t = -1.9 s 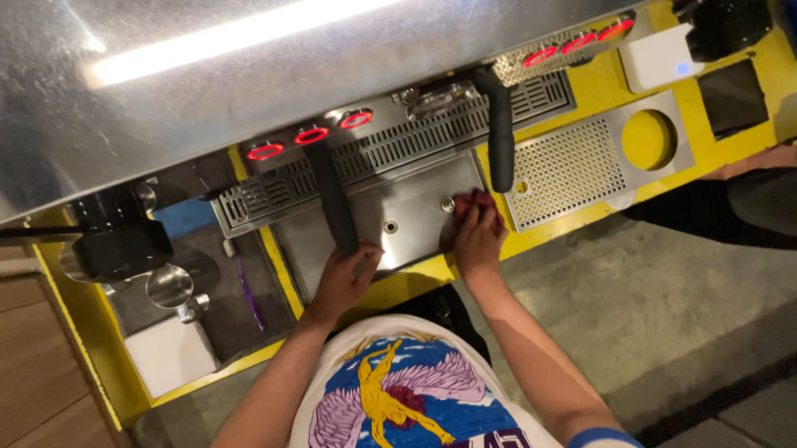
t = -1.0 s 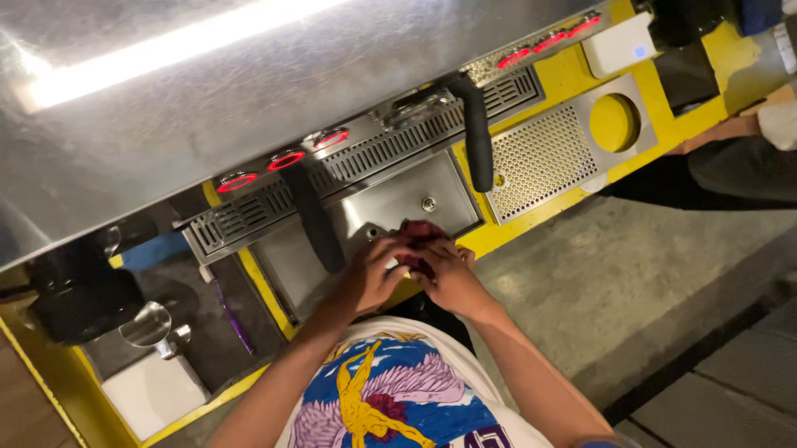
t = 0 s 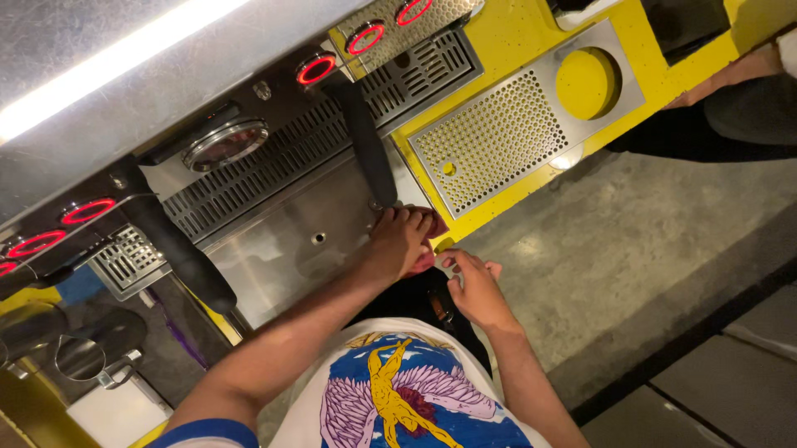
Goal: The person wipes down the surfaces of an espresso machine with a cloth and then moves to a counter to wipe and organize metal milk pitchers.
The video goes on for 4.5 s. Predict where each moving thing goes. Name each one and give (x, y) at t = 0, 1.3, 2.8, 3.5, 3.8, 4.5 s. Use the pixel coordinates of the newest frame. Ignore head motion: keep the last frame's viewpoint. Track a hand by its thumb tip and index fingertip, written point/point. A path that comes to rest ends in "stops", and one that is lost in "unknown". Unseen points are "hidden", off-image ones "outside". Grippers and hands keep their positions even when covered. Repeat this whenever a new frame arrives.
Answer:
dark red cloth: (426, 236) (399, 250) (415, 201) (385, 225) (354, 243) (337, 277)
left hand: (425, 250)/(427, 216) (405, 286)/(398, 234) (430, 187)/(409, 182) (402, 229)/(367, 186) (372, 247)/(323, 216) (370, 293)/(324, 268)
right hand: (453, 282)/(441, 260) (450, 278)/(439, 251) (449, 275)/(442, 247) (439, 273)/(430, 245) (423, 280)/(408, 254) (359, 291)/(343, 273)

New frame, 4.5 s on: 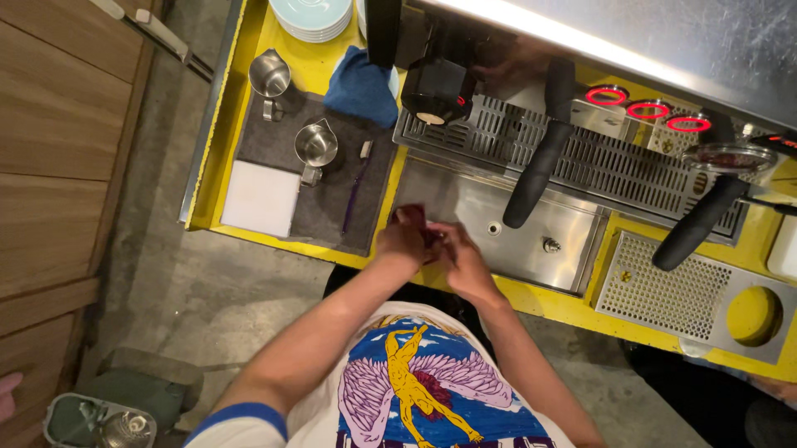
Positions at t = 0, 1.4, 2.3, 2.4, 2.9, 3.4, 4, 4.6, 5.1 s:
dark red cloth: (415, 224) (431, 195) (411, 178) (409, 180) (438, 184) (438, 172) (420, 179) (483, 156) (493, 171)
left hand: (432, 254)/(398, 208) (368, 279)/(350, 279) (389, 257)/(376, 260) (389, 261)/(378, 263) (396, 262)/(385, 260) (395, 262)/(383, 259) (401, 256)/(388, 252) (409, 263)/(395, 257) (412, 263)/(398, 258)
right hand: (440, 251)/(432, 225) (428, 220)/(423, 197) (392, 187)/(380, 181) (391, 190)/(379, 186) (419, 205)/(398, 199) (407, 181)/(397, 159) (421, 188)/(418, 179) (451, 188)/(461, 155) (461, 191)/(482, 158)

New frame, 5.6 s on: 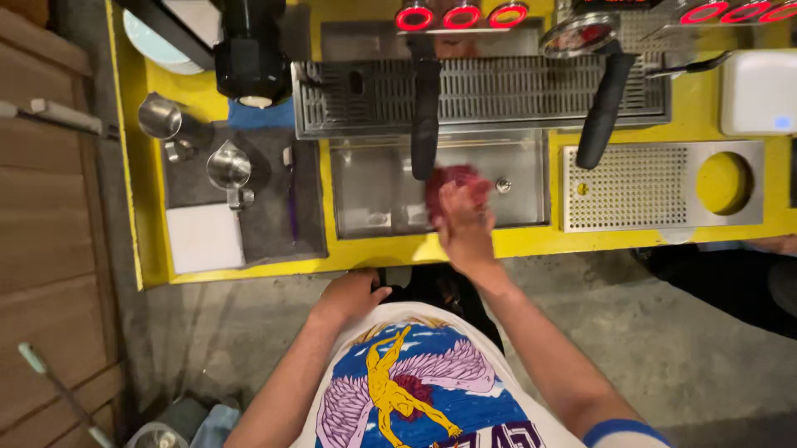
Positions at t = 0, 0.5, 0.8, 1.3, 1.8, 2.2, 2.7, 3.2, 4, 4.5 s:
dark red cloth: (455, 193) (428, 171) (356, 172) (429, 171) (441, 200) (365, 185) (384, 157) (379, 192) (429, 172) (491, 141)
left hand: (387, 295)/(372, 289) (375, 300)/(360, 295) (376, 298)/(361, 293) (382, 307)/(366, 306) (381, 301)/(362, 300) (379, 304)/(359, 302) (365, 295)/(350, 294) (338, 281)/(330, 279) (376, 219)/(374, 204) (397, 250)/(398, 231)
right hand: (434, 223)/(440, 188) (397, 199)/(406, 168) (369, 220)/(361, 202) (390, 194)/(406, 163) (460, 196)/(463, 177) (371, 212)/(371, 179) (391, 194)/(390, 163) (381, 188)/(370, 164) (449, 194)/(453, 171) (484, 165)/(516, 139)

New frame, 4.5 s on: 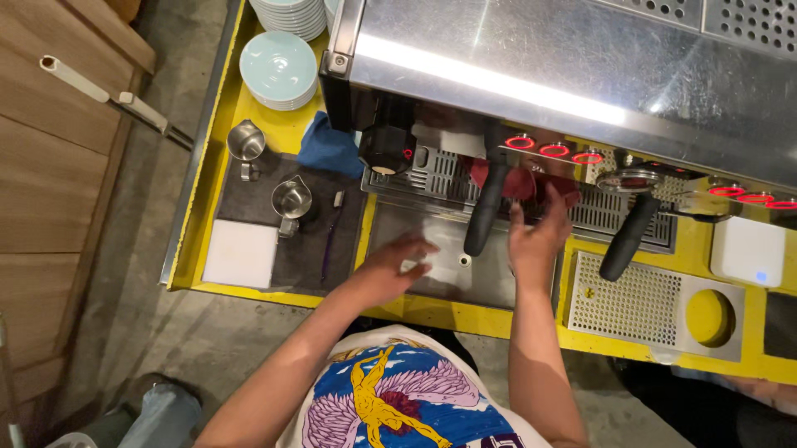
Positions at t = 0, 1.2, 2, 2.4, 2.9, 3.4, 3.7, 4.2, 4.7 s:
dark red cloth: (523, 185) (495, 162) stops
small steel milk pitcher: (247, 142) (247, 142) (247, 142) (247, 142) (257, 139) (262, 145) (267, 275) outside outside
larger steel milk pitcher: (293, 199) (293, 199) (293, 199) (293, 199) (287, 163) (331, 153) (337, 204) (399, 299) outside
left hand: (426, 268)/(430, 250) outside (233, 293)/(240, 285) (181, 136)/(169, 111) (228, 127)/(216, 79) (197, 100)/(131, 23) (31, 251)/(41, 161) outside outside
right hand: (517, 205)/(550, 187) (234, 341)/(229, 332) (312, 182)/(310, 183) (300, 166)/(298, 163) (252, 165)/(269, 119) (293, 158)/(329, 131) (313, 209)/(356, 187) (389, 324)/(425, 298) outside

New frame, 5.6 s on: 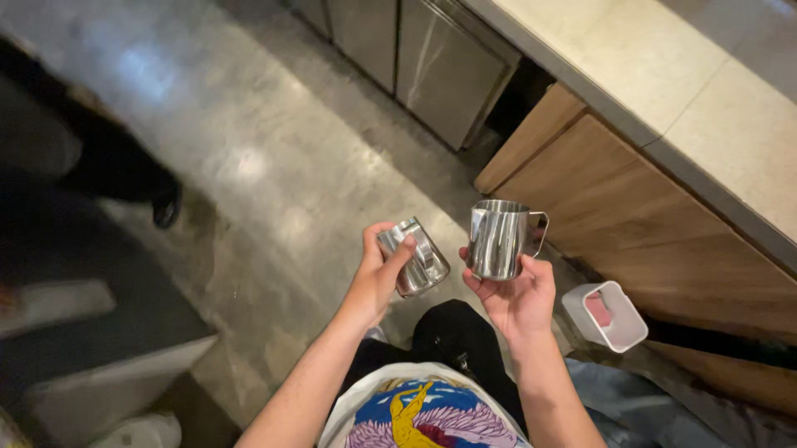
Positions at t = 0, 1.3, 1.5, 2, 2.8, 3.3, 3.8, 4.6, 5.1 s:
small steel milk pitcher: (413, 258) (415, 75) (407, 51) outside outside outside (389, 43) (399, 103) (409, 104)
larger steel milk pitcher: (498, 239) (510, 67) (535, 23) outside outside outside (605, 22) (520, 114) (514, 137)
left hand: (409, 243)/(395, 229) (422, 27)/outside outside outside outside outside outside (399, 81)/(416, 41) (423, 48)/outside
right hand: (529, 254)/(490, 232) (540, 46)/(514, 34) outside outside outside outside outside (541, 103)/(527, 68) (535, 126)/(517, 103)

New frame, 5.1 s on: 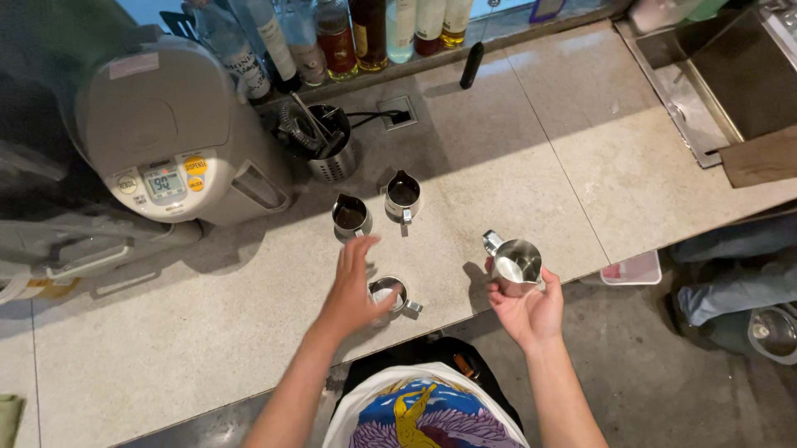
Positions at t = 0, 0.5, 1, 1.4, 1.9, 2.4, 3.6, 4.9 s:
larger steel milk pitcher: (517, 266) (509, 276) (490, 275) (471, 257) (471, 248) (484, 267) (536, 233) hidden
left hand: (400, 290)/(381, 238) (412, 208)/(398, 166) (418, 224)/(397, 169) (463, 304)/(474, 226) (481, 278)/(467, 240) (484, 292)/(482, 285) (569, 307)/(580, 281) outside
right hand: (541, 266)/(501, 251) (539, 272)/(504, 257) (520, 271)/(485, 260) (503, 258)/(467, 252) (506, 255)/(478, 248) (519, 270)/(497, 254) (586, 306)/(573, 293) outside

